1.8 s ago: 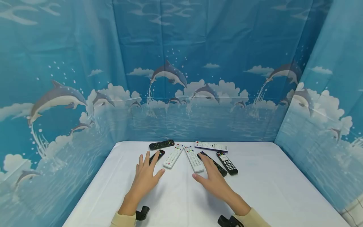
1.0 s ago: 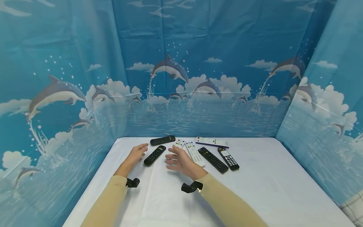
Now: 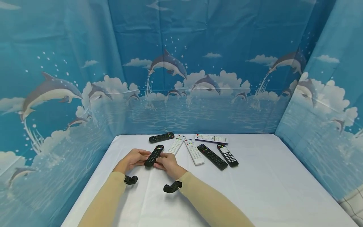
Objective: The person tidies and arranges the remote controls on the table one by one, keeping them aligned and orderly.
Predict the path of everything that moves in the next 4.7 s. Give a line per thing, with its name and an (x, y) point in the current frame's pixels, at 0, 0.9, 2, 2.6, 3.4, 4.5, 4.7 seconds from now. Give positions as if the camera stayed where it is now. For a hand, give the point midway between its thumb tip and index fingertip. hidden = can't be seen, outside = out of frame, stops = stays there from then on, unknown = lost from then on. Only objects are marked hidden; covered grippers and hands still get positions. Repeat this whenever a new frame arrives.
short black remote control: (154, 156) (147, 159) (127, 176) (126, 179) stops
left hand: (155, 155) (149, 158) (129, 169) (128, 171) (126, 172) (137, 141) (143, 135)
right hand: (164, 156) (160, 156) (138, 175) (137, 179) (137, 179) (152, 153) (157, 144)

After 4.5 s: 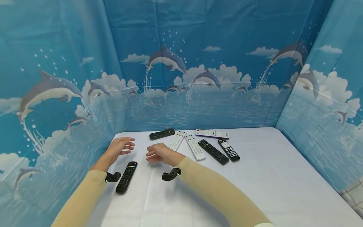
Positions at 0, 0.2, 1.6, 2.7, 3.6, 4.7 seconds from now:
short black remote control: (162, 134) (162, 134) (160, 135) (158, 138) (159, 135) (151, 145)
left hand: (138, 139) (143, 132) (159, 125) (160, 137) (159, 134) (151, 143)
right hand: (153, 150) (158, 141) (172, 132) (170, 136) (166, 137) (162, 142)

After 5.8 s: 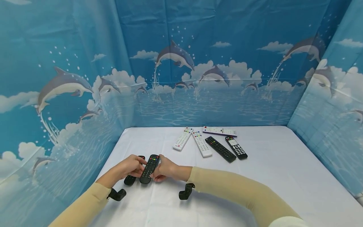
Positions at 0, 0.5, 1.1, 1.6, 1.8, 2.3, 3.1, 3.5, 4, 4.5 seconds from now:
white remote control with red logo: (183, 139) (183, 139) (183, 139) (183, 139) (183, 139) (183, 139) (183, 139) (180, 141) (178, 145) (178, 146)
left hand: (150, 166) (150, 169) (150, 167) (149, 167) (149, 166) (157, 150) (179, 134) (181, 134) (182, 140) (181, 143)
right hand: (161, 165) (161, 166) (161, 168) (161, 170) (161, 169) (166, 157) (191, 140) (191, 140) (189, 143) (187, 145)

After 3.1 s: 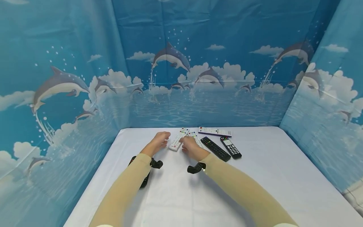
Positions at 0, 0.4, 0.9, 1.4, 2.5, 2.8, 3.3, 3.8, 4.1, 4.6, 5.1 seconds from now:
white remote control with red logo: (179, 139) (177, 141) (174, 145) (174, 146) (165, 159) (162, 164) (161, 168) stops
left hand: (175, 134) (177, 135) (178, 140) (177, 143) (168, 155) (165, 159) (164, 163) (163, 165) (163, 165) (163, 164) (161, 160)
right hand: (187, 140) (187, 140) (184, 143) (183, 145) (176, 158) (173, 162) (173, 166) stops

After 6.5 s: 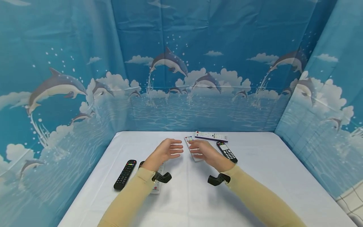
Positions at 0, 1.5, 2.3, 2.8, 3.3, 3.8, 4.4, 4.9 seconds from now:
white remote control: (193, 148) (193, 150) (193, 148) (189, 150) (187, 154) (183, 164) (178, 173) (176, 174)
left hand: (185, 142) (195, 152) (194, 152) (190, 155) (188, 158) (184, 168) (179, 175) (177, 175)
right hand: (195, 143) (204, 150) (203, 149) (199, 151) (197, 155) (193, 165) (189, 172) (187, 173)

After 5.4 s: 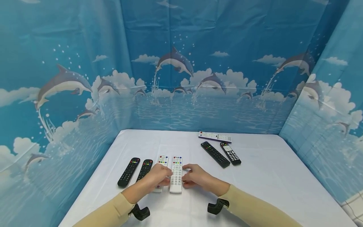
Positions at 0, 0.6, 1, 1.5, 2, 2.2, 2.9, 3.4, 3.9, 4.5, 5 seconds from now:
long black remote control: (216, 154) (216, 154) (216, 154) (216, 154) (216, 154) (216, 154) (218, 155) (217, 156) (216, 155) (214, 154) (208, 158)
left hand: (177, 174) (178, 173) (178, 172) (191, 158) (205, 153) (210, 153) (215, 156) (219, 159) (218, 159) (216, 159) (210, 164)
right hand: (187, 174) (187, 175) (189, 173) (201, 160) (218, 149) (222, 148) (227, 150) (227, 156) (226, 156) (224, 155) (218, 160)

